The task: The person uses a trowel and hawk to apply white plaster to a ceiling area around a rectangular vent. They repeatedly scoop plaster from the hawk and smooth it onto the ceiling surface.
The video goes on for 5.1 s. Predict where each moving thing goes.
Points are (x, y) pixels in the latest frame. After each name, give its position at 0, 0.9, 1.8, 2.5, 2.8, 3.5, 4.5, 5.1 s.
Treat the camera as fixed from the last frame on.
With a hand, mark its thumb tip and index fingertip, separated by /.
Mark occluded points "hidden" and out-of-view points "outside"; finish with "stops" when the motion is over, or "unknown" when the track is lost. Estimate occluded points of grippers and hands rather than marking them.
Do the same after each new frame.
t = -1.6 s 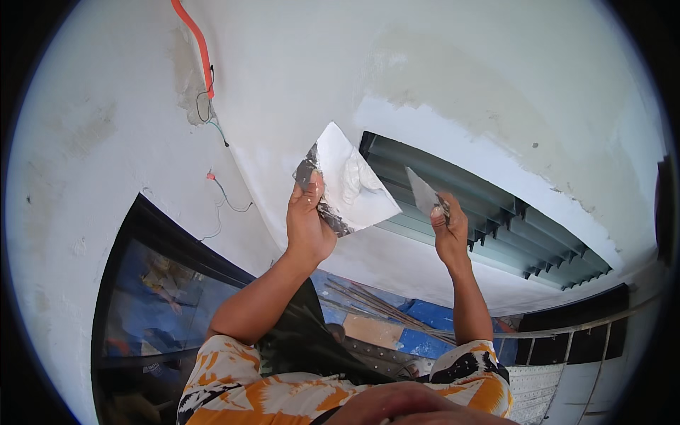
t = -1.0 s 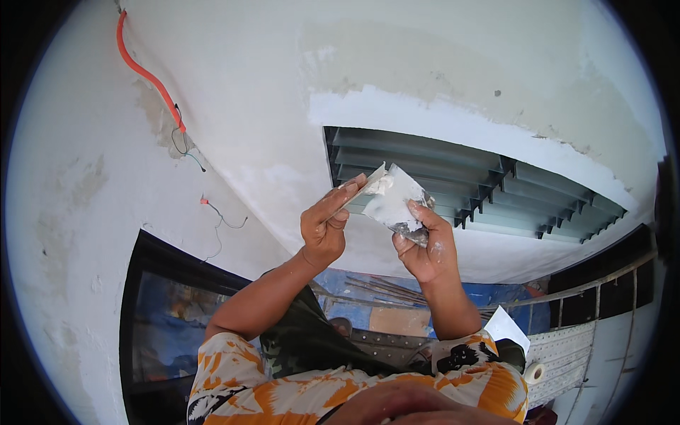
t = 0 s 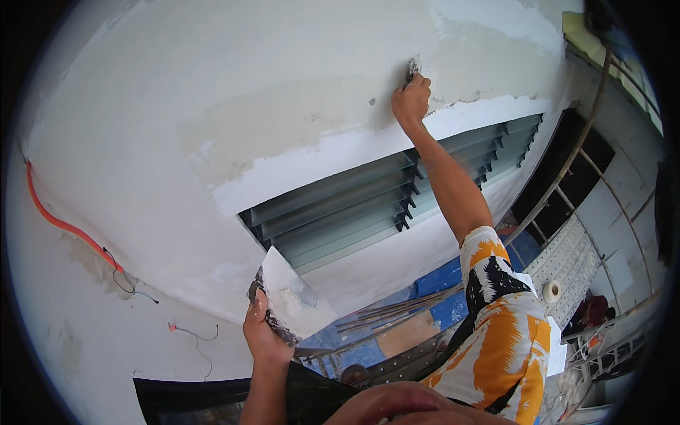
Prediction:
wide metal plastering blade: (290, 301) (277, 307) (274, 318) (256, 321) (263, 320) (270, 315) (266, 313) (255, 304)
smaller metal plastering scraper: (412, 72) (448, 80) (419, 69) (312, 119) (407, 84) (250, 74) (358, 69) (262, 201)
left hand: (257, 291)/(269, 277) (246, 305)/(255, 284) (245, 315)/(252, 299) (222, 327)/(228, 302) (229, 321)/(241, 296) (234, 315)/(246, 290) (233, 316)/(243, 298) (230, 309)/(242, 297)
right hand: (402, 89)/(416, 76) (440, 95)/(447, 82) (412, 83)/(420, 72) (313, 136)/(311, 110) (411, 104)/(416, 86) (257, 101)/(259, 67) (351, 92)/(362, 73) (263, 221)/(250, 211)

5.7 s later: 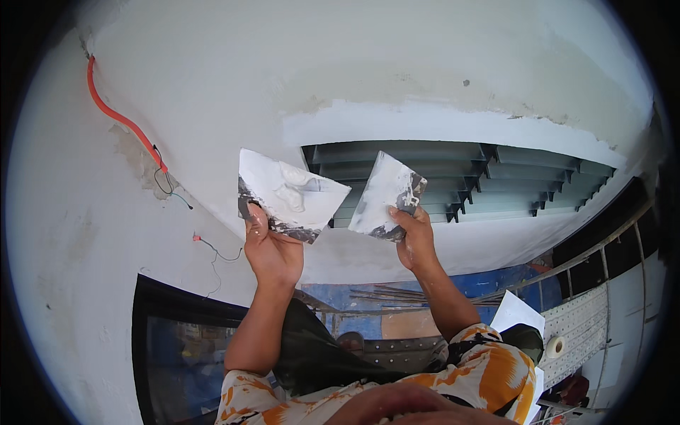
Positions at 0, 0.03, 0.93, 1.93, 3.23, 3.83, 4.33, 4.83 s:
wide metal plastering blade: (287, 195) (286, 191) (367, 226) (385, 308) (383, 293) (367, 300) stops
smaller metal plastering scraper: (388, 198) (385, 206) (426, 250) (525, 89) (470, 60) (483, 61) (317, 88) (372, 49)
left hand: (254, 209)/(266, 190) (250, 210)/(259, 186) (348, 210)/(363, 210) (369, 314)/(383, 301) (360, 305)/(370, 289) (350, 317)/(359, 299) (348, 319)/(354, 300) (354, 334)/(365, 304)
right hand: (385, 210)/(377, 196) (390, 209)/(382, 197) (413, 257)/(411, 227) (513, 99)/(524, 97) (456, 78)/(472, 67) (472, 77)/(485, 65) (333, 111)/(326, 86) (363, 71)/(383, 52)

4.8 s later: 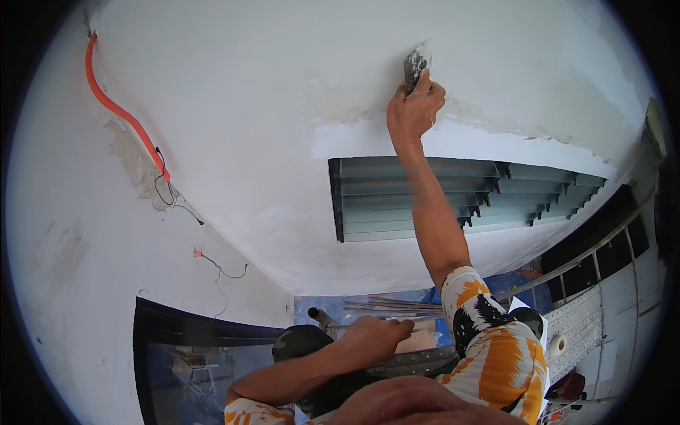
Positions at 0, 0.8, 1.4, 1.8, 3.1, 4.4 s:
wide metal plastering blade: (410, 323) (346, 243) (321, 204) (446, 190) (483, 198) (498, 215)
smaller metal plastering scraper: (415, 68) (387, 261) (592, 325) (518, 386) (517, 382) (523, 383)
left hand: (397, 356)/(406, 326) (321, 234)/(340, 224) (327, 209)/(337, 184) (460, 182)/(450, 163) (474, 217)/(493, 172) (488, 238)/(507, 190)
right hand: (403, 89)/(426, 72) (390, 260)/(374, 250) (597, 325)/(595, 323) (509, 394)/(512, 383) (513, 394)/(512, 387) (518, 392)/(523, 385)

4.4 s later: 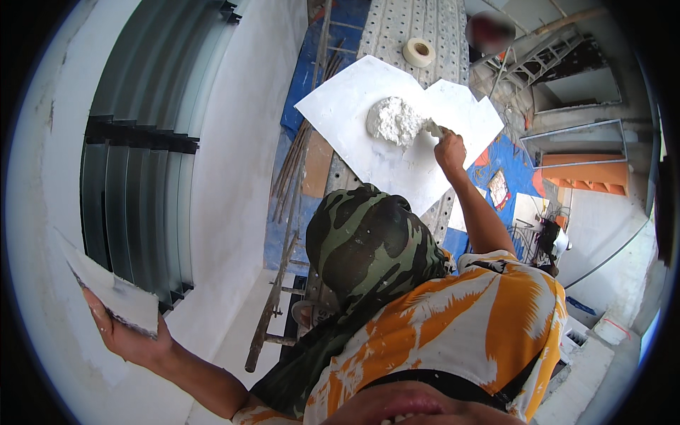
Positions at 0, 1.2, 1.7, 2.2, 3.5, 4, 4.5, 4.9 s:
wide metal plastering blade: (115, 292) (140, 271) (148, 257) (169, 235) (389, 143) (299, 143) (300, 151) (374, 154)
smaller metal plastering scraper: (435, 130) (426, 146) (425, 144) (417, 160) (421, 144) (422, 163) (420, 180) (428, 152)
left hand: (145, 305)/(84, 280) (148, 281)/(116, 258) (124, 267)/(128, 252) (144, 239)/(148, 222) (369, 127)/(375, 126) (276, 136)/(286, 124) (274, 147)/(283, 135) (354, 144)/(361, 141)
right hand: (442, 144)/(438, 131) (436, 162)/(430, 152) (435, 156)/(424, 149) (426, 168)/(418, 165) (432, 162)/(421, 145) (430, 171)/(422, 163) (422, 193)/(412, 187) (433, 165)/(429, 152)

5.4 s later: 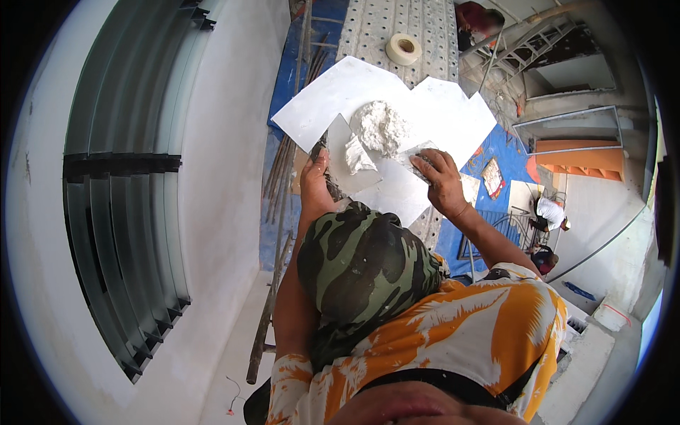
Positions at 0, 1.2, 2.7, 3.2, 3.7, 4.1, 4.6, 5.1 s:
wide metal plastering blade: (346, 159) (300, 163) (249, 161) (157, 209) (211, 179) (106, 281) (147, 402) (154, 414)
smaller metal plastering scraper: (419, 160) (409, 176) (302, 99) (273, 126) (266, 73) (103, 191) (143, 380) (173, 384)
left hand: (322, 147)/(337, 142) (271, 161)/(279, 145) (268, 193)/(267, 167) (141, 222)/(148, 204) (175, 191)/(187, 167) (85, 307)/(88, 286) (140, 410)/(134, 404) outside/(146, 418)
right hand: (431, 174)/(414, 157) (413, 173)/(409, 168) (301, 92)/(277, 99) (267, 91)/(241, 102) (291, 65)/(272, 48) (131, 173)/(87, 215) (149, 365)/(142, 390) (179, 380)/(169, 390)

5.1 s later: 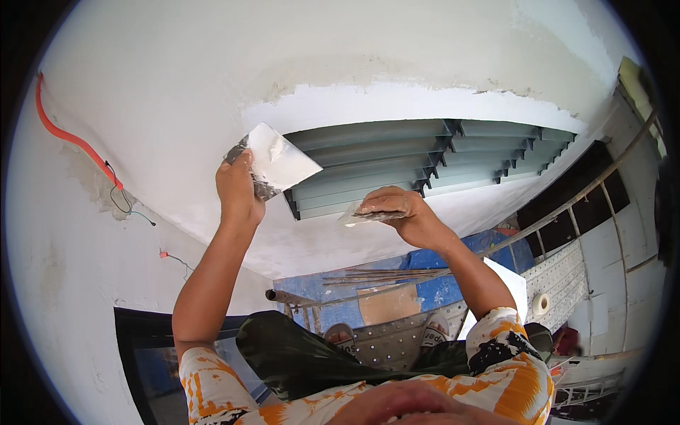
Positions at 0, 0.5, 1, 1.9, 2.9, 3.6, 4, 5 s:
wide metal plastering blade: (272, 161) (284, 258) (281, 252) (278, 253) (284, 251) (265, 262) (268, 259) (229, 174)
smaller metal plastering scraper: (370, 215) (465, 73) (423, 59) (319, 68) (444, 63) (463, 82) (286, 57) (339, 204)
left hand: (249, 149)/(254, 143) (250, 244)/(264, 225) (252, 239)/(265, 222) (249, 245)/(259, 229) (254, 245)/(264, 227) (232, 257)/(240, 238) (237, 254)/(243, 236) (211, 212)/(213, 189)
right hand: (373, 222)/(360, 207) (459, 91)/(468, 82) (411, 83)/(427, 67) (311, 92)/(328, 67) (435, 78)/(445, 67) (449, 89)/(463, 83) (279, 86)/(298, 54) (350, 208)/(340, 200)

